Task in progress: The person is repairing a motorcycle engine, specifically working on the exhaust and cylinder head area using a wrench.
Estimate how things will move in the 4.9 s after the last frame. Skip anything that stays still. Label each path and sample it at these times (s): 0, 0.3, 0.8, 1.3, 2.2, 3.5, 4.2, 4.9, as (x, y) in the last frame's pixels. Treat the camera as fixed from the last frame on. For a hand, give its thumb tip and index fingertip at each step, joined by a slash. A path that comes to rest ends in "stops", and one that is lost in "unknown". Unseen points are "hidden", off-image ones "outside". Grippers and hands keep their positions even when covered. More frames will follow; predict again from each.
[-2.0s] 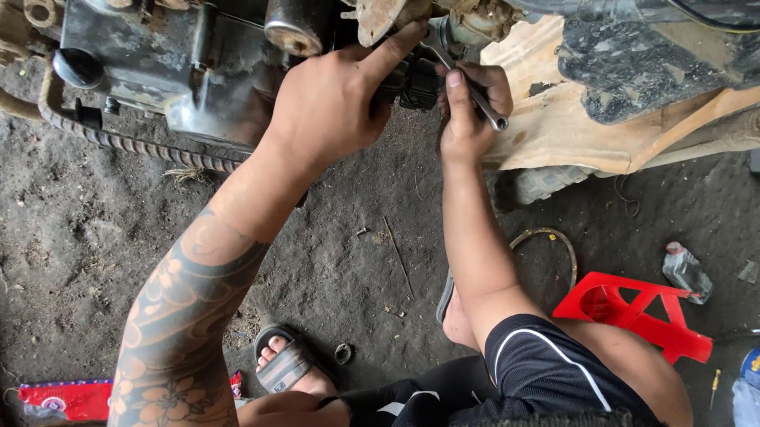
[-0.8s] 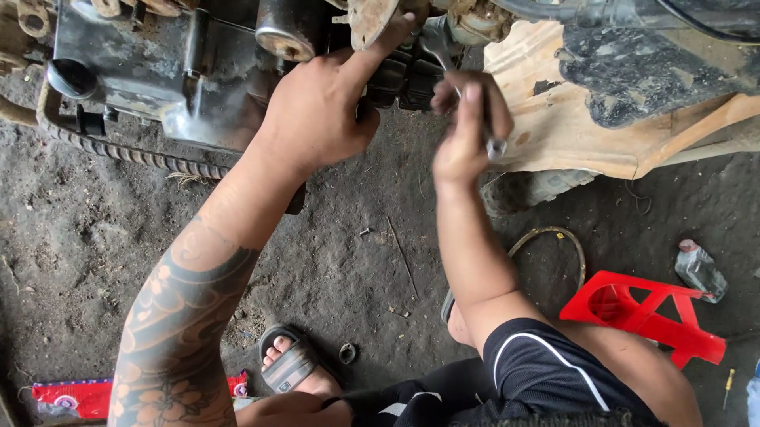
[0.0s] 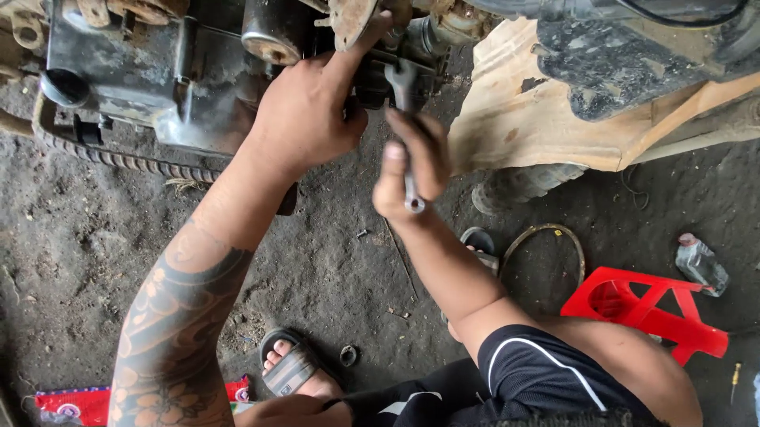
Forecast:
silver combination wrench: (407, 136) (442, 88) (447, 74) (446, 101) (425, 82) (387, 51) (411, 47) (414, 63)
left hand: (352, 109)/(380, 13) (353, 108)/(385, 18) (350, 109)/(385, 19) (352, 108)/(387, 22) (361, 101)/(355, 32) (342, 102)/(358, 36) (343, 100)/(362, 30) (351, 106)/(362, 60)
right hand: (396, 148)/(392, 118) (438, 92)/(418, 70) (449, 74)/(431, 55) (461, 111)/(436, 80) (422, 98)/(430, 81) (381, 58)/(397, 32) (404, 53)/(402, 37) (405, 74)/(409, 41)

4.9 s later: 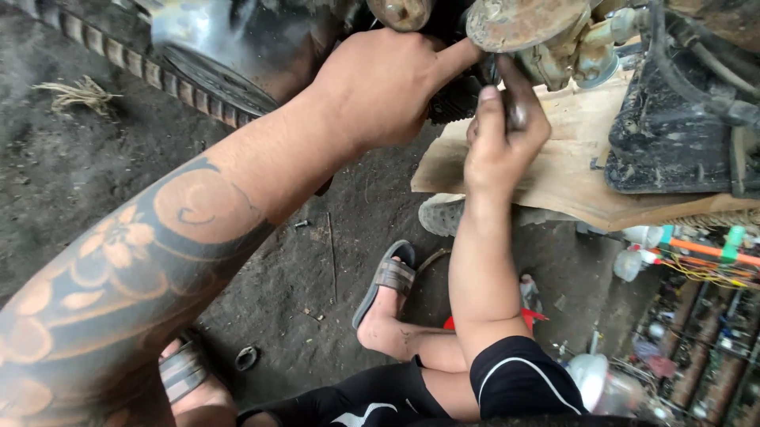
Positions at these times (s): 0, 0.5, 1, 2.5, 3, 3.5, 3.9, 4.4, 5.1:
silver combination wrench: (499, 83) (504, 64) (490, 44) (483, 60) (478, 57) (480, 64) (483, 65) (483, 61) (529, 124)
left hand: (423, 97)/(460, 58) (424, 91)/(472, 33) (403, 319)/(403, 256) (370, 330)/(374, 290) (362, 324)/(371, 286) (361, 318)/(364, 290) (346, 307)/(362, 290) (338, 300)/(365, 287) (359, 315)/(380, 299)
right hand: (489, 89)/(499, 61) (495, 52)/(495, 47) (480, 33)/(480, 36) (463, 29)/(478, 51) (471, 29)/(471, 63) (466, 30)/(476, 45) (468, 32)/(475, 52) (466, 33)/(476, 43) (588, 143)/(522, 118)

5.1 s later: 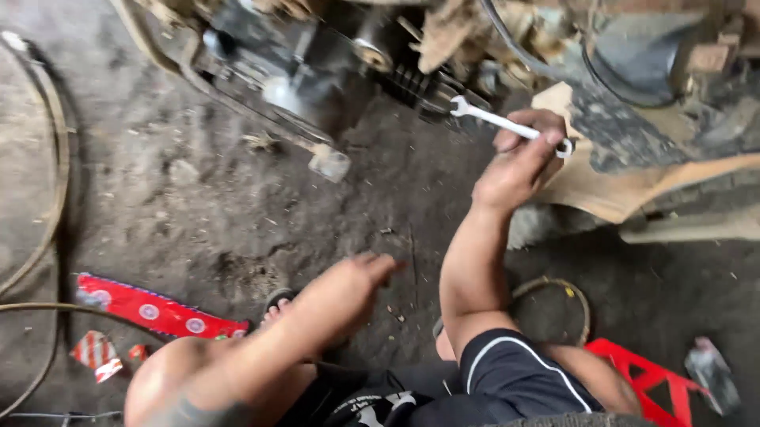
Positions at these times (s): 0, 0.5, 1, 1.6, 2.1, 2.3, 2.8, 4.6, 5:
silver combination wrench: (511, 126) (508, 109) (493, 119) (506, 116) (507, 109) (465, 126) (511, 115) (423, 150) (463, 141)
left hand: (374, 287)/(392, 277) (436, 114)/(468, 65) (436, 114)/(479, 64) (425, 111)/(473, 57) (430, 110)/(474, 56) (426, 108)/(476, 59) (429, 114)/(475, 64) (456, 96)/(475, 71) (453, 96)/(480, 52)
right hand: (567, 135)/(511, 122) (526, 126)/(517, 118) (507, 132)/(504, 130) (519, 131)/(509, 129) (530, 111)/(507, 119) (454, 143)/(457, 135) (542, 118)/(518, 124) (411, 123)/(422, 104) unknown

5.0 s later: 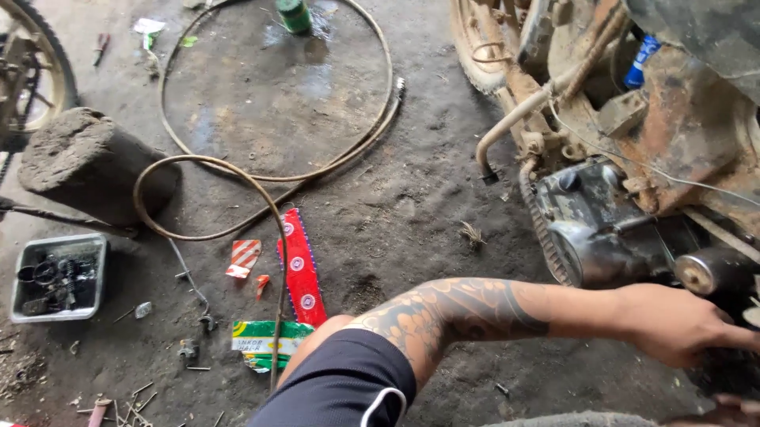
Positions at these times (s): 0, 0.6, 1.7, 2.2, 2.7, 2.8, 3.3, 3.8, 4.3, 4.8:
silver combination wrench: (727, 410) outside outside (738, 409) outside outside outside outside outside outside
left hand: (702, 355)/outside (686, 353)/(718, 341) (689, 355)/outside (696, 356)/outside (685, 352)/outside (685, 354)/outside (685, 354)/outside (685, 354)/outside (677, 352)/outside (676, 348)/(749, 329)

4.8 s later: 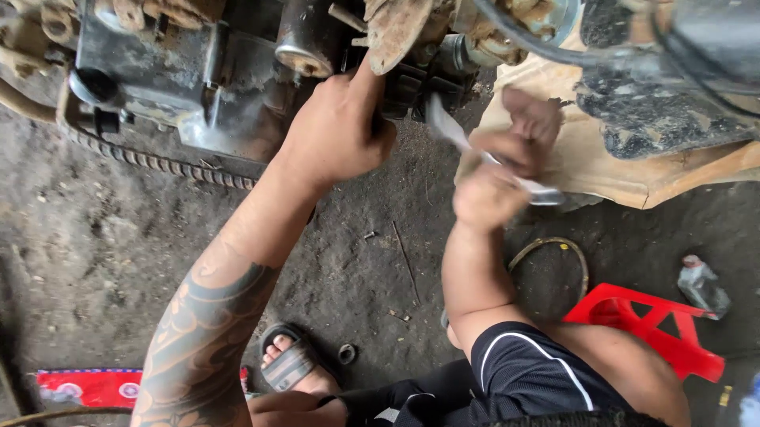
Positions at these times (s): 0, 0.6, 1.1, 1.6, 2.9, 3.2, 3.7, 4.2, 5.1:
silver combination wrench: (490, 158) (444, 70) (448, 83) (448, 81) (500, 150) (494, 110) (466, 119) (417, 128) (472, 112)
left hand: (375, 125)/(389, 44) (382, 119)/(393, 43) (383, 120)/(392, 56) (383, 120)/(395, 47) (378, 127)/(409, 63) (377, 125)/(425, 51) (379, 126)/(426, 50) (393, 116)/(427, 54) (374, 128)/(420, 50)
right hand: (491, 144)/(470, 134) (445, 86)/(443, 51) (456, 88)/(458, 54) (441, 83)/(445, 53) (553, 157)/(510, 152) (526, 122)/(500, 106) (471, 125)/(468, 123) (399, 130)/(406, 124) (493, 111)/(456, 99)

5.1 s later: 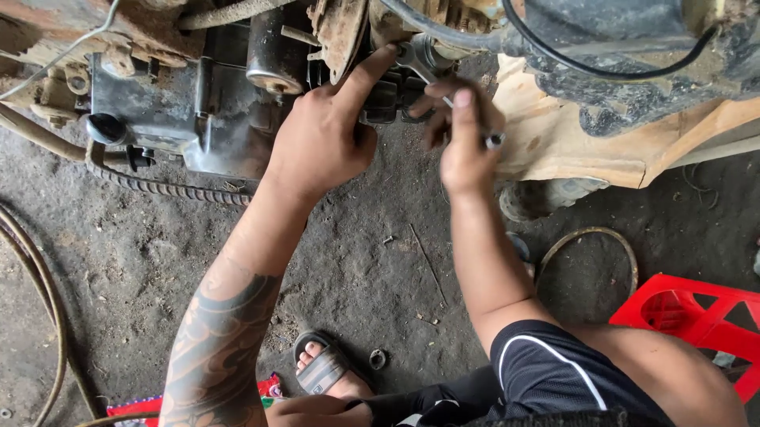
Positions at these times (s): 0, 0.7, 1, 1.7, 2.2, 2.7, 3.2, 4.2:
silver combination wrench: (449, 101) (457, 95) (452, 90) (440, 128) (456, 89) (439, 158) (422, 123) (419, 80)
left hand: (356, 129)/(387, 46) (355, 131)/(384, 46) (353, 128)/(389, 48) (356, 125)/(385, 42) (350, 127)/(389, 50) (359, 130)/(384, 45) (370, 136)/(381, 50) (367, 122)/(360, 93)
right hand: (467, 96)/(433, 90) (474, 90)/(436, 83) (461, 97)/(433, 89) (457, 143)/(422, 120) (464, 86)/(430, 72) (465, 191)/(427, 152) (411, 117)/(408, 109) (394, 58)/(399, 55)

